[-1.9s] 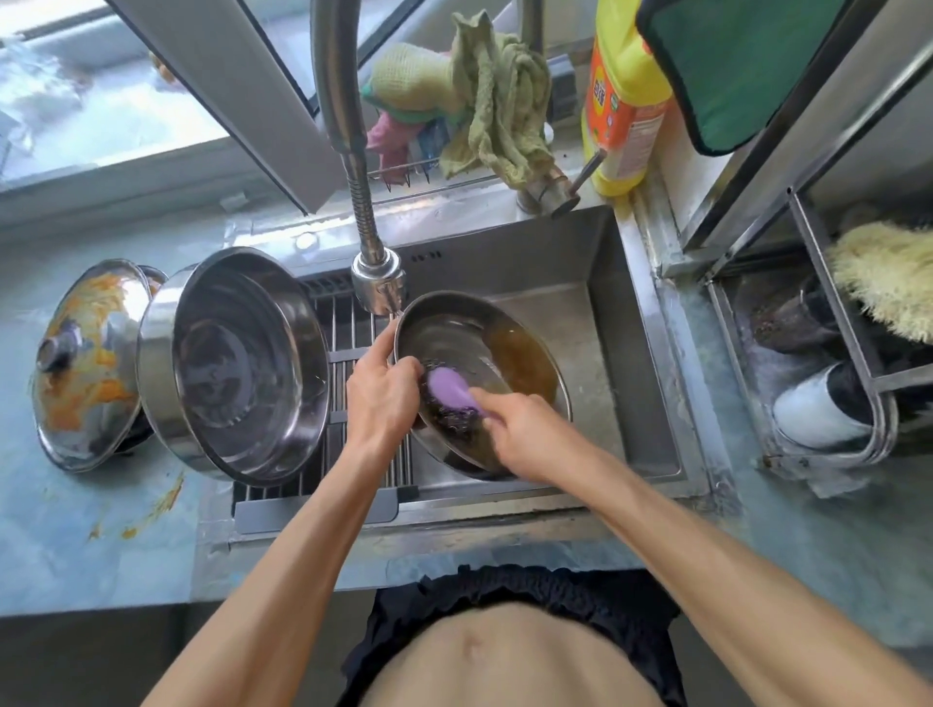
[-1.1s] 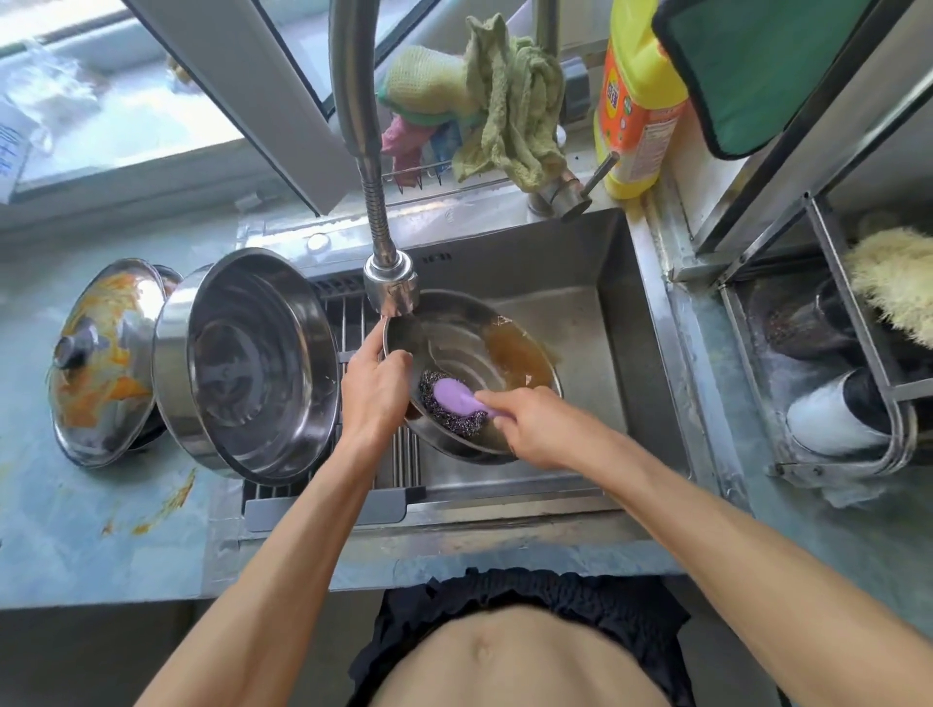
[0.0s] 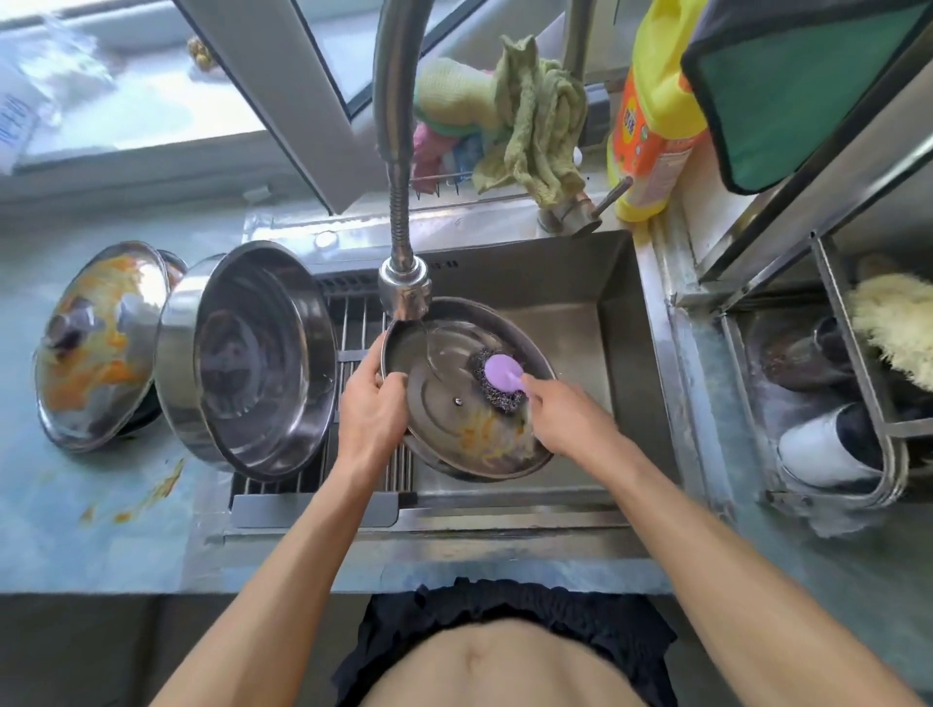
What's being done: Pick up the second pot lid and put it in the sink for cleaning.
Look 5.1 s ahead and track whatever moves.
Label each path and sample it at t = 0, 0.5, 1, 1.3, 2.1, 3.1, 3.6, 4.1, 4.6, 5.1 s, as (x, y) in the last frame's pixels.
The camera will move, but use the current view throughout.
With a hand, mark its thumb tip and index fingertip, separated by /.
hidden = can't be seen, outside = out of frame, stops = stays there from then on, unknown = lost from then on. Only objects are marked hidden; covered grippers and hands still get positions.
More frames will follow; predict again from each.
steel pot lid with black knob: (466, 388) (472, 341) (469, 341) (461, 343) (512, 382) (494, 395) (492, 388) (462, 379) (480, 378) (482, 373)
purple-handled steel wool scrubber: (504, 376) (449, 379) (474, 389) (493, 391) (465, 355) (464, 361) (469, 349) (492, 383) (479, 338) (464, 341)
left hand: (394, 382)/(401, 324) (393, 344)/(403, 296) (393, 352)/(401, 312) (385, 348)/(390, 290) (434, 370)/(431, 326) (428, 382)/(435, 325) (423, 377)/(424, 319) (395, 374)/(390, 308) (407, 368)/(396, 319) (404, 376)/(396, 315)
right hand: (531, 391)/(515, 378) (493, 400)/(465, 382) (513, 409)/(488, 394) (530, 405)/(501, 395) (505, 378)/(477, 356) (502, 383)/(478, 359) (504, 371)/(481, 342) (529, 405)/(499, 377) (525, 367)/(487, 339) (511, 371)/(472, 336)

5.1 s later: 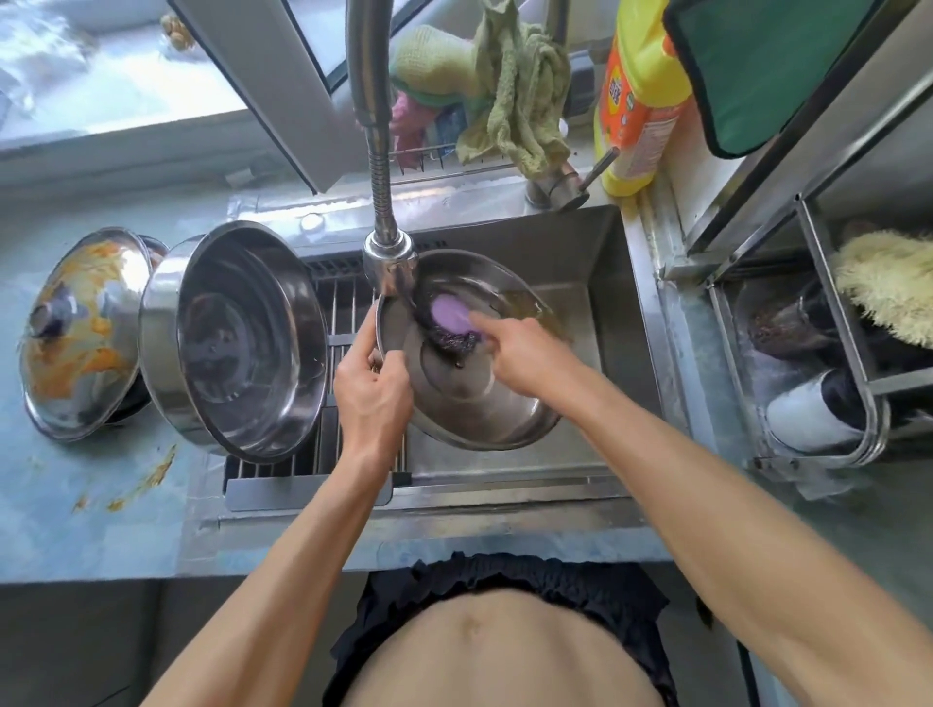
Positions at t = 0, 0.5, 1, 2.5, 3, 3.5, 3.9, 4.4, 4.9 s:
steel pot lid with black knob: (471, 348) (480, 360) (479, 357) (451, 353) (421, 340) (416, 346) (415, 319) (416, 302) (436, 335)
purple-handled steel wool scrubber: (453, 318) (431, 330) (432, 382) (504, 343) (481, 331) (478, 338) (425, 390) (486, 305) (498, 302)
left hand: (393, 353)/(383, 292) (401, 353)/(402, 299) (400, 357)/(396, 301) (396, 305)/(413, 285) (360, 302)/(357, 257) (357, 308)/(347, 262) (350, 300)/(339, 263) (336, 313)/(305, 290) (352, 368)/(363, 345)
right hand: (501, 346)/(462, 313) (487, 360)/(441, 326) (471, 394)/(435, 368) (545, 359)/(515, 340) (512, 345)/(493, 337) (506, 353)/(496, 342) (469, 385)/(444, 381) (498, 343)/(527, 344) (517, 344)/(531, 352)

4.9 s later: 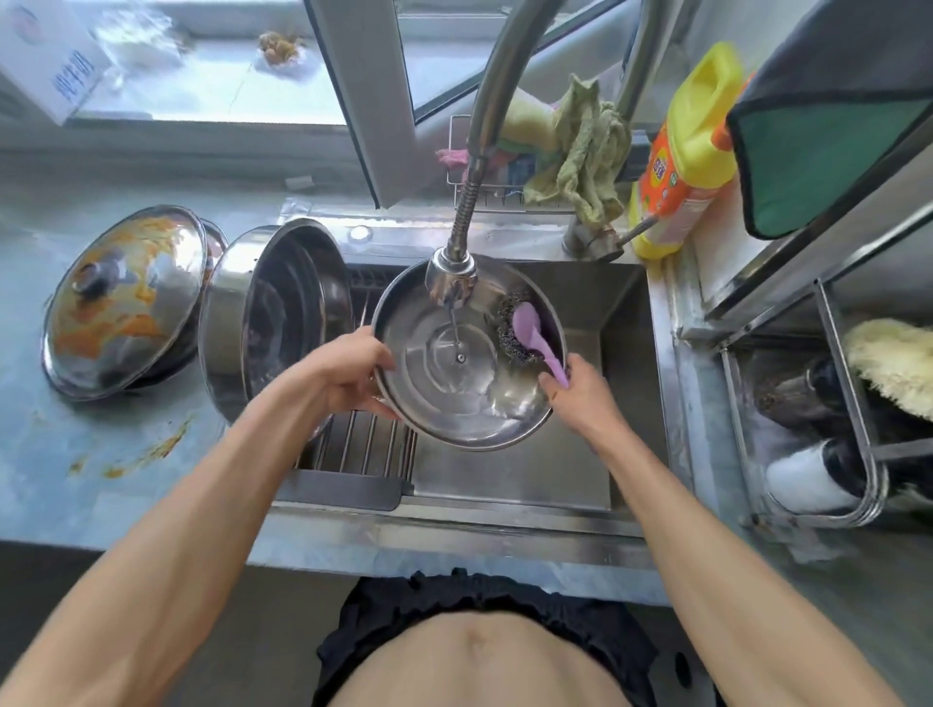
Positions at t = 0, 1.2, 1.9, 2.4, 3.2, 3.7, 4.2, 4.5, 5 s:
steel pot lid with black knob: (469, 353) (459, 351) (453, 353) (462, 352) (480, 351) (483, 352) (466, 338) (454, 331) (478, 356)
purple-handled steel wool scrubber: (531, 332) (455, 421) (442, 428) (496, 401) (545, 332) (535, 330) (503, 382) (453, 399) (462, 422)
left hand: (387, 371)/(400, 351) (411, 371)/(410, 365) (413, 371)/(411, 372) (427, 366)/(412, 377) (411, 375)/(412, 365) (407, 391)/(444, 341) (406, 373)/(423, 334) (397, 381)/(405, 351) (434, 390)/(429, 379)
right hand: (542, 374)/(555, 383) (492, 428)/(477, 428) (481, 432)/(456, 432) (522, 415)/(508, 405) (561, 391)/(562, 384) (574, 368)/(576, 318) (535, 396)/(530, 387) (488, 410)/(477, 411) (486, 427)/(478, 434)

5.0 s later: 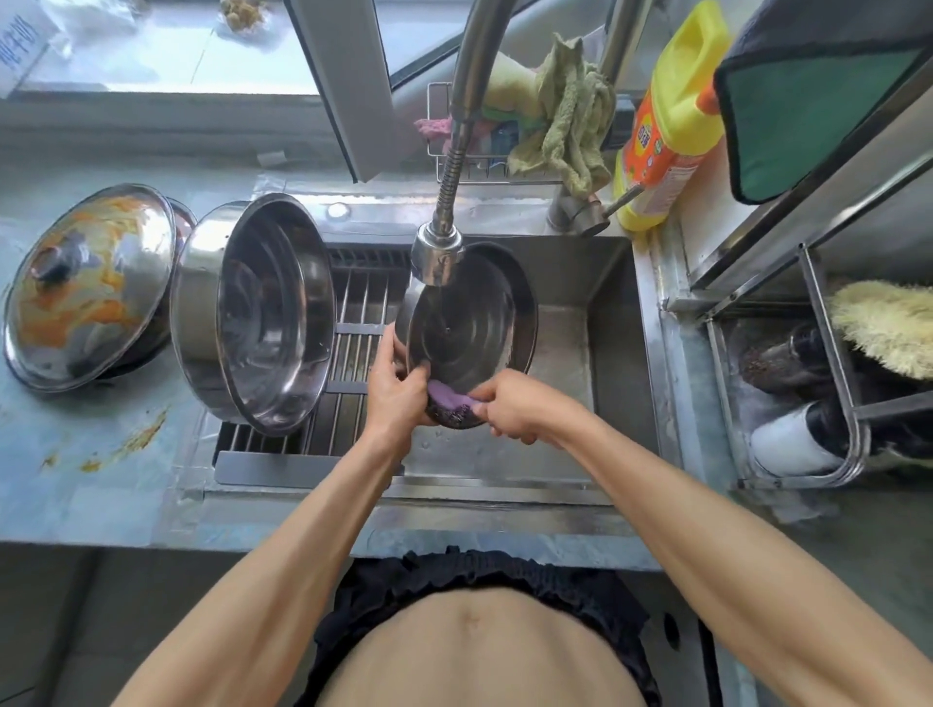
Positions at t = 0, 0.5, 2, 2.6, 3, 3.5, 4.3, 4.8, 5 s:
steel pot lid with black knob: (466, 334) (467, 330) (466, 326) (455, 331) (463, 335) (452, 314) (470, 319) (452, 311) (440, 323)
purple-handled steel wool scrubber: (452, 401) (506, 359) (522, 321) (459, 399) (447, 404) (507, 331) (525, 302) (437, 380) (482, 360)
left hand: (422, 370)/(418, 358) (426, 375)/(429, 352) (394, 360)/(417, 326) (405, 355)/(399, 361) (416, 367)/(409, 366) (404, 352)/(405, 343) (398, 342)/(423, 307) (402, 361)/(399, 330) (389, 374)/(389, 346)
right hand: (477, 405)/(469, 412) (537, 378)/(526, 357) (556, 354)/(558, 335) (497, 411)/(486, 414) (481, 416)/(474, 420) (528, 368)/(532, 370) (558, 351)/(560, 306) (464, 385)/(444, 389) (514, 375)/(504, 365)

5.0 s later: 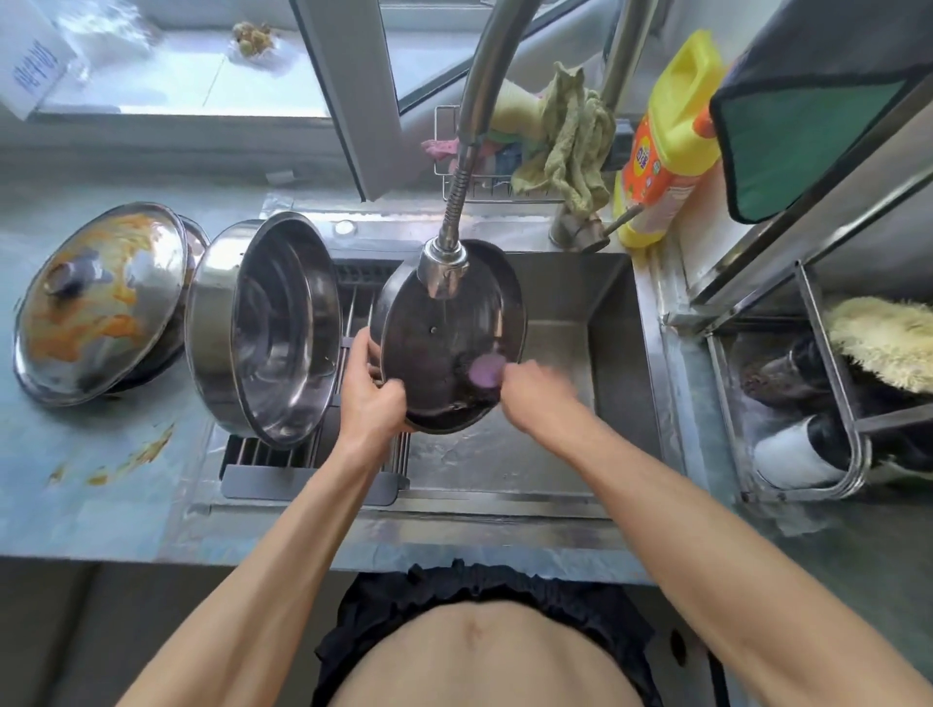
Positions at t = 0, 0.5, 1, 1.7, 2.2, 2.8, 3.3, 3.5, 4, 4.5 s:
steel pot lid with black knob: (448, 337) (461, 325) (468, 362) (486, 410) (460, 355) (482, 352) (464, 365) (465, 369) (464, 375) (473, 372)
purple-handled steel wool scrubber: (487, 373) (442, 394) (514, 331) (444, 340) (472, 420) (433, 323) (509, 383) (467, 427) (496, 393) (500, 339)
left hand: (397, 387)/(398, 359) (410, 350)/(415, 340) (417, 376)/(422, 364) (414, 345)/(431, 355) (386, 325)/(398, 341) (399, 349)/(411, 357) (405, 333)/(393, 321) (406, 338)/(399, 330) (403, 351)/(402, 348) (411, 348)/(403, 326)
right hand: (520, 388)/(508, 378) (473, 399)/(440, 385) (545, 353)/(527, 322) (502, 347)/(460, 337) (513, 405)/(512, 423) (462, 353)/(434, 332) (538, 383)/(535, 379) (505, 414)/(494, 419) (540, 401)/(522, 397) (541, 359)/(523, 342)

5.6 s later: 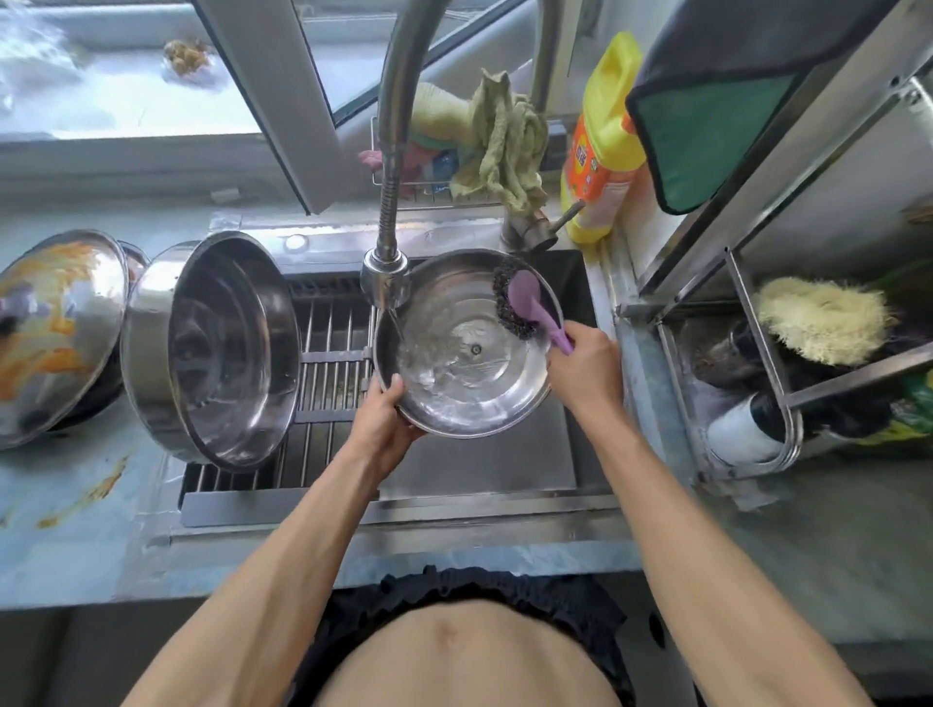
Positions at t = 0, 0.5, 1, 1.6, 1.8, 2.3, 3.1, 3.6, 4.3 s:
steel pot lid with black knob: (468, 343) (448, 374) (475, 338) (466, 393) (482, 378) (486, 405) (441, 381) (417, 380) (427, 368)
purple-handled steel wool scrubber: (528, 302) (504, 364) (534, 289) (533, 366) (557, 328) (548, 341) (516, 322) (477, 318) (497, 314)
left hand: (402, 378)/(408, 359) (379, 359)/(397, 349) (422, 398)/(424, 368) (395, 362)/(396, 385) (402, 373)/(410, 388) (458, 376)/(442, 377) (389, 375)/(390, 373) (376, 388)/(391, 388) (368, 382)/(382, 371)
right hand: (563, 350)/(563, 360) (520, 402)/(525, 409) (559, 332)/(556, 337) (542, 413)/(545, 412) (560, 375)/(568, 376) (557, 384)/(561, 385) (506, 343)/(515, 377) (453, 343)/(469, 370) (463, 331)/(487, 361)

